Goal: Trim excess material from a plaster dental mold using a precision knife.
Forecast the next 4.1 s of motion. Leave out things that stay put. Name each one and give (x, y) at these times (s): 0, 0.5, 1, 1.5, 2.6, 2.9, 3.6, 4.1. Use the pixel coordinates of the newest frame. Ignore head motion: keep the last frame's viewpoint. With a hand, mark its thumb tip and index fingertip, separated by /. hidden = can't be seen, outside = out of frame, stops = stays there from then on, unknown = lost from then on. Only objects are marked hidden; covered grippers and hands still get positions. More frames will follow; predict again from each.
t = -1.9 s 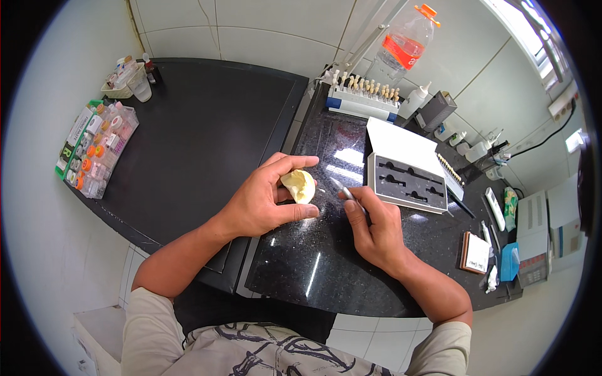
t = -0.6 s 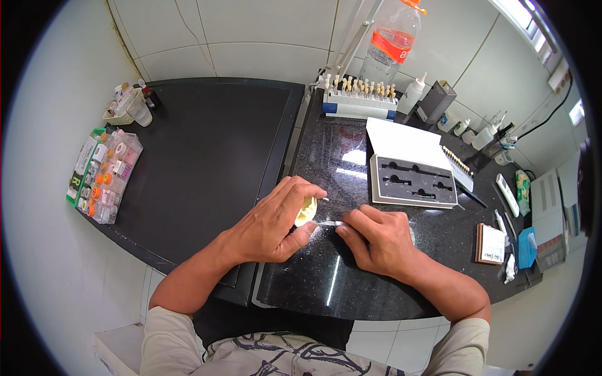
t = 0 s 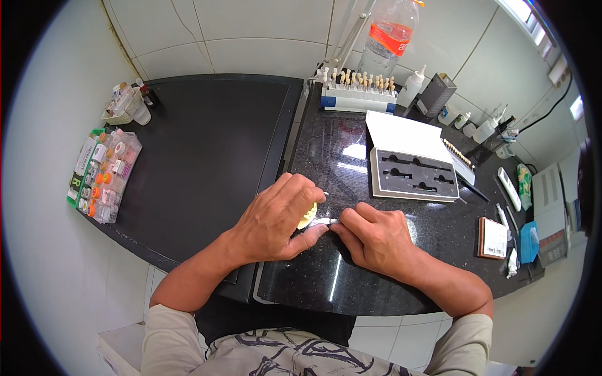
left hand: (320, 229)/(321, 198) (314, 225)/(320, 196) (312, 223)/(317, 198) (310, 222)/(315, 199) (312, 220)/(314, 188) (314, 220)/(318, 180) (319, 223)/(312, 188) (319, 222)/(311, 190)

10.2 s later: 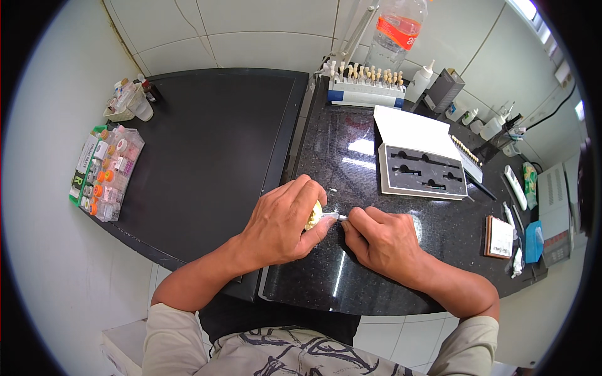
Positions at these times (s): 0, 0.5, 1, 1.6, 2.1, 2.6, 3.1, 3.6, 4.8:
yellow plaster dental mold: (313, 214) (313, 215) (313, 216) (314, 217) (313, 217) (312, 219) (312, 219) (307, 200) (322, 220)
silver precision knife: (345, 217) (345, 219) (345, 220) (346, 219) (346, 219) (346, 220) (345, 215) (362, 202) (358, 232)
left hand: (330, 221)/(319, 200) (330, 222)/(320, 202) (330, 223)/(321, 204) (330, 223)/(321, 204) (330, 223)/(320, 206) (332, 222)/(320, 210) (332, 224)/(320, 207) (316, 226)/(322, 184) (321, 223)/(329, 190)
right hand: (345, 225)/(359, 228) (345, 227)/(357, 227) (344, 228)/(357, 228) (345, 227)/(358, 228) (346, 227)/(357, 228) (345, 227)/(358, 228) (343, 224)/(358, 225) (363, 209)/(364, 201) (338, 247)/(336, 199)

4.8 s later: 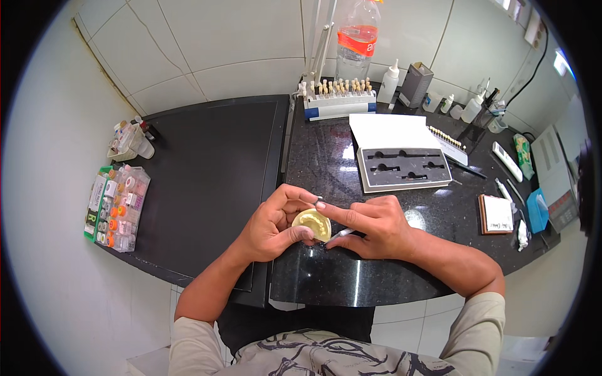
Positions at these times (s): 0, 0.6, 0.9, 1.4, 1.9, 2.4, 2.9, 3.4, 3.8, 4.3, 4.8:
silver precision knife: (346, 232) (353, 236) (354, 224) (353, 220) (355, 210) (354, 210) (354, 210) (349, 194) (368, 197) (378, 202) (375, 219)
left hand: (312, 229)/(315, 199) (310, 232)/(307, 205) (314, 228)/(310, 203) (312, 236)/(310, 207) (318, 240)/(320, 205) (317, 238)/(319, 202) (317, 237)/(327, 200) (321, 240)/(326, 197) (325, 243)/(322, 194) (322, 238)/(321, 192) (320, 237)/(326, 188)
right hand: (331, 248)/(319, 205) (338, 231)/(345, 226) (344, 226)/(348, 221) (345, 222)/(346, 218) (341, 217)/(347, 210) (338, 219)/(347, 210) (341, 219)/(346, 210) (358, 197)/(342, 182) (359, 198)/(350, 183) (368, 197)/(346, 191) (352, 219)/(349, 218)

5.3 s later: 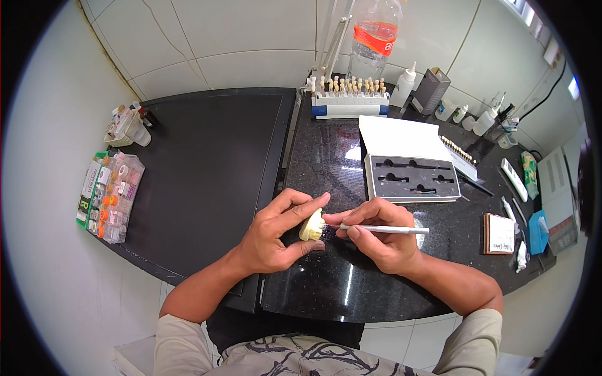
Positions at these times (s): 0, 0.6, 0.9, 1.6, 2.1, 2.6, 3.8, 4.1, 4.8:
silver precision knife: (378, 228) (377, 228) (377, 227) (374, 227) (373, 222) (372, 227) (368, 246) (364, 258) (359, 260)
left hand: (320, 247)/(330, 196) (320, 246)/(330, 197) (320, 247)/(330, 197) (318, 248)/(329, 198) (320, 249)/(329, 200) (319, 260)/(309, 217) (313, 237)/(305, 216) stops
right hand: (350, 228)/(350, 223) (349, 226)/(348, 222) (349, 227)/(348, 222) (346, 227)/(345, 223) (349, 225)/(344, 224) (349, 230)/(341, 226) (335, 241)/(341, 229) (331, 248)/(338, 238) (329, 251)/(334, 238)

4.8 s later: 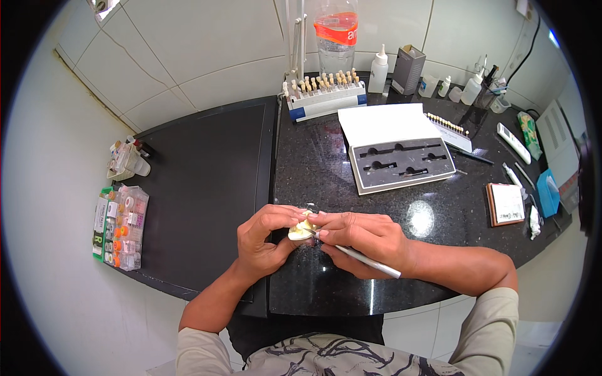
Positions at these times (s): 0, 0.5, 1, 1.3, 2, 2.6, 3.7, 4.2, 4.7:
silver precision knife: (356, 254) (354, 256) (351, 269) stops
right hand: (325, 248)/(325, 236) (325, 249)/(324, 237) (322, 255)/(325, 247) stops

